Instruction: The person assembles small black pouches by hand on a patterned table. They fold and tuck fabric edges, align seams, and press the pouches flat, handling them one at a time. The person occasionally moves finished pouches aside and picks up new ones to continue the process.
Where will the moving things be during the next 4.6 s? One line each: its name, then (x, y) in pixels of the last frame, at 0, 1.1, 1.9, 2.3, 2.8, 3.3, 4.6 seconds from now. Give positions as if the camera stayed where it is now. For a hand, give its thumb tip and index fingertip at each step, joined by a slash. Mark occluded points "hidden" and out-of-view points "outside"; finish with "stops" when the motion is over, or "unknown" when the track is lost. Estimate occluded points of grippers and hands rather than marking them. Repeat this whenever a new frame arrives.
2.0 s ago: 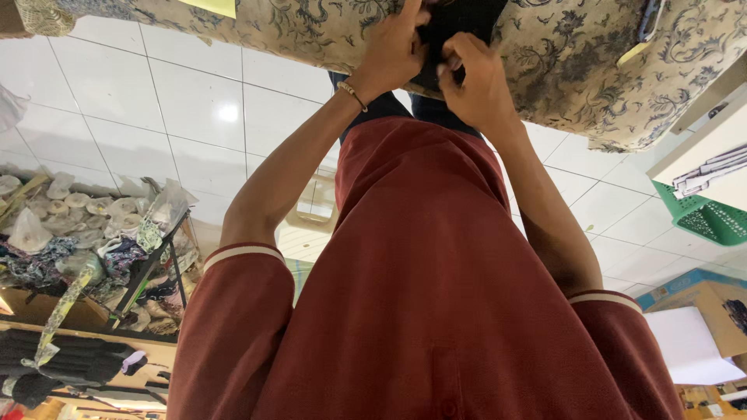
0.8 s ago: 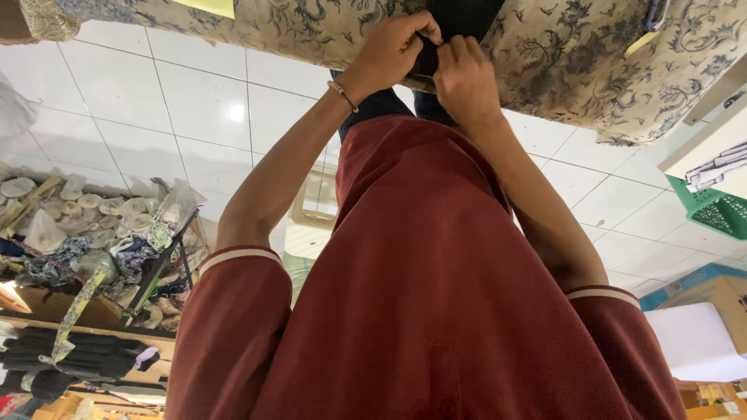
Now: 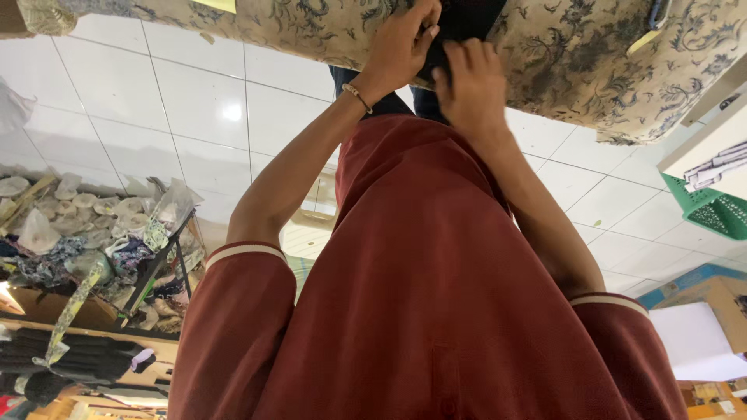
left hand: (436, 26)/(435, 21) (432, 41)/(444, 35) (433, 27)/(438, 36) (436, 43)/(442, 35) (436, 24)/(434, 22) (427, 38)/(444, 30) (444, 26)/(439, 7)
right hand: (449, 63)/(454, 52) (472, 49)/(467, 47) (454, 65)/(452, 59) (464, 53)/(461, 48) (443, 65)/(447, 55) (464, 43)/(464, 40) (470, 47)/(472, 49)

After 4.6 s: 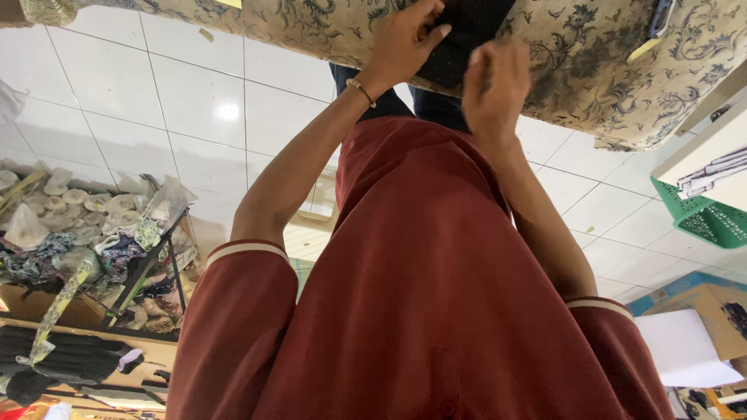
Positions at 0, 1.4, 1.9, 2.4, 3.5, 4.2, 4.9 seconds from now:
left hand: (447, 28)/(442, 9) (428, 27)/(452, 29) (432, 39)/(450, 33) (449, 29)/(438, 23) (452, 22)/(437, 24) (435, 36)/(444, 24) (437, 16)/(438, 12)
right hand: (473, 49)/(475, 52) (450, 66)/(461, 51) (465, 52)/(465, 47) (480, 42)/(485, 37) (471, 46)/(475, 45) (462, 56)/(465, 52) (444, 60)/(450, 55)

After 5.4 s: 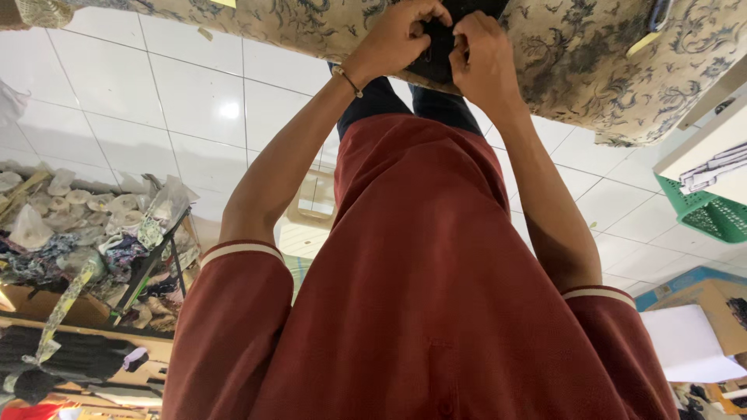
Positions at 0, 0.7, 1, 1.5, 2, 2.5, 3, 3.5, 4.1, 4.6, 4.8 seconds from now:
black gold-patterned fabric bundle: (451, 19) (450, 22) (451, 20) (462, 18) (447, 17) (460, 17) (461, 14) (453, 17) (463, 8) stops
left hand: (426, 35)/(445, 26) (428, 33)/(445, 25) (432, 37)/(439, 29) (439, 22)/(426, 18) (423, 25)/(434, 25) (435, 14)/(430, 6) (428, 26)/(436, 30) (440, 35)/(433, 27) (433, 16)/(426, 15) (421, 40)/(440, 35) (436, 36)/(438, 30)
right hand: (460, 48)/(458, 41) (460, 43)/(456, 37) (464, 39)/(461, 37) (436, 62)/(443, 45) (455, 48)/(455, 44) (441, 63)/(447, 50) (455, 59)/(451, 54) (469, 32)/(467, 35) (448, 59)/(451, 52) (465, 44)/(460, 42) (471, 32)/(471, 33)

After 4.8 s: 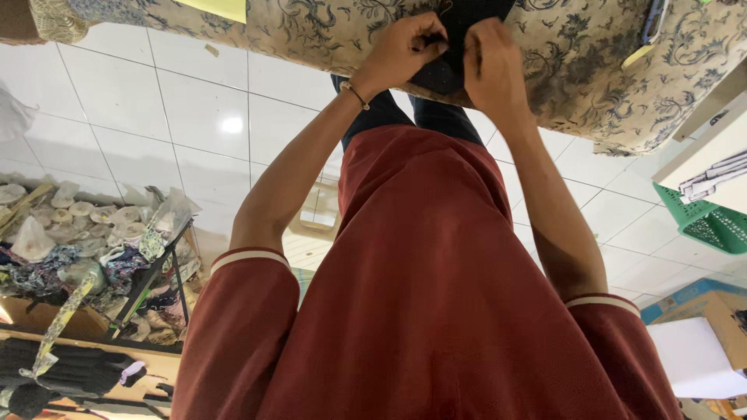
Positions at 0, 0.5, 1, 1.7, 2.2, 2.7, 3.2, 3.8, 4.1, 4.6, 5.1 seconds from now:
black gold-patterned fabric bundle: (460, 23) (464, 29) (463, 30) (454, 32) (462, 28) (464, 28) (463, 21) (458, 20) (460, 20) (448, 7) outside
left hand: (439, 49)/(440, 43) (440, 34)/(429, 28) (434, 36)/(435, 43) (440, 49)/(438, 43) (441, 41)/(425, 33) (435, 35)/(429, 32) (427, 34)/(436, 42) (423, 40)/(435, 40) (424, 39)/(433, 42) (411, 21)/(414, 7) (421, 45)/(403, 4)
right hand: (472, 46)/(472, 47) (443, 74)/(450, 61) (458, 70)/(458, 64) (470, 48)/(468, 47) (463, 56)/(478, 41) (446, 71)/(446, 66) (456, 63)/(449, 59) (458, 54)/(453, 55) (458, 54)/(454, 55) (470, 8)/outside (462, 26)/(466, 39)

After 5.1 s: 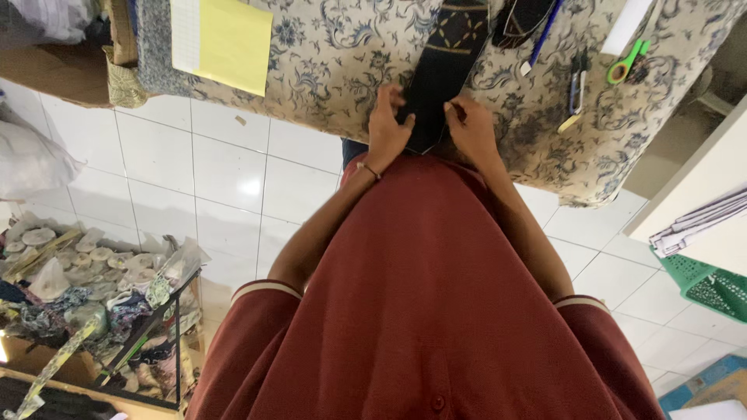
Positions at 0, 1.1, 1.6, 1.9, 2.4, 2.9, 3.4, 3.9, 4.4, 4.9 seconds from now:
black gold-patterned fabric bundle: (446, 68) (561, 9) outside stops
black gold-patterned fabric bundle: hidden (457, 59) (467, 47) (458, 61) outside outside stops
left hand: (415, 119)/(400, 91) (523, 45)/(517, 12) (463, 74)/(435, 53) (449, 93)/(421, 66) (430, 8)/outside (405, 27)/(397, 22) (329, 14)/(321, 12) outside outside outside
right hand: (445, 107)/(449, 115) outside (493, 16)/outside (470, 20)/outside outside (465, 69)/(467, 43) outside outside outside outside

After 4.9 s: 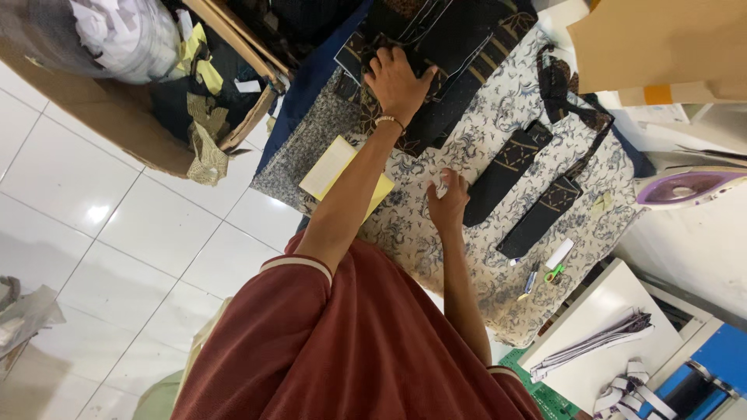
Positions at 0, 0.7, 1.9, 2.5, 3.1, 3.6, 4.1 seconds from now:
black white-edged fabric bundle: (427, 56) (490, 106) (478, 283) (474, 271) (462, 274) stops
small white chalk piece: (514, 262) (514, 262) (514, 262) (514, 262) (514, 262) (509, 283) hidden
left hand: (432, 67)/(399, 52) (499, 125)/(492, 122) (454, 322)/(446, 289) (450, 309)/(452, 302) (444, 317)/(447, 309) (470, 249)/(473, 232) (488, 228)/(497, 205)
right hand: (431, 182)/(442, 170) (489, 197)/(461, 188) (498, 298)/(517, 278) (454, 322)/(462, 310) (510, 305)/(522, 299) (526, 300)/(528, 306) (509, 218)/(512, 214)

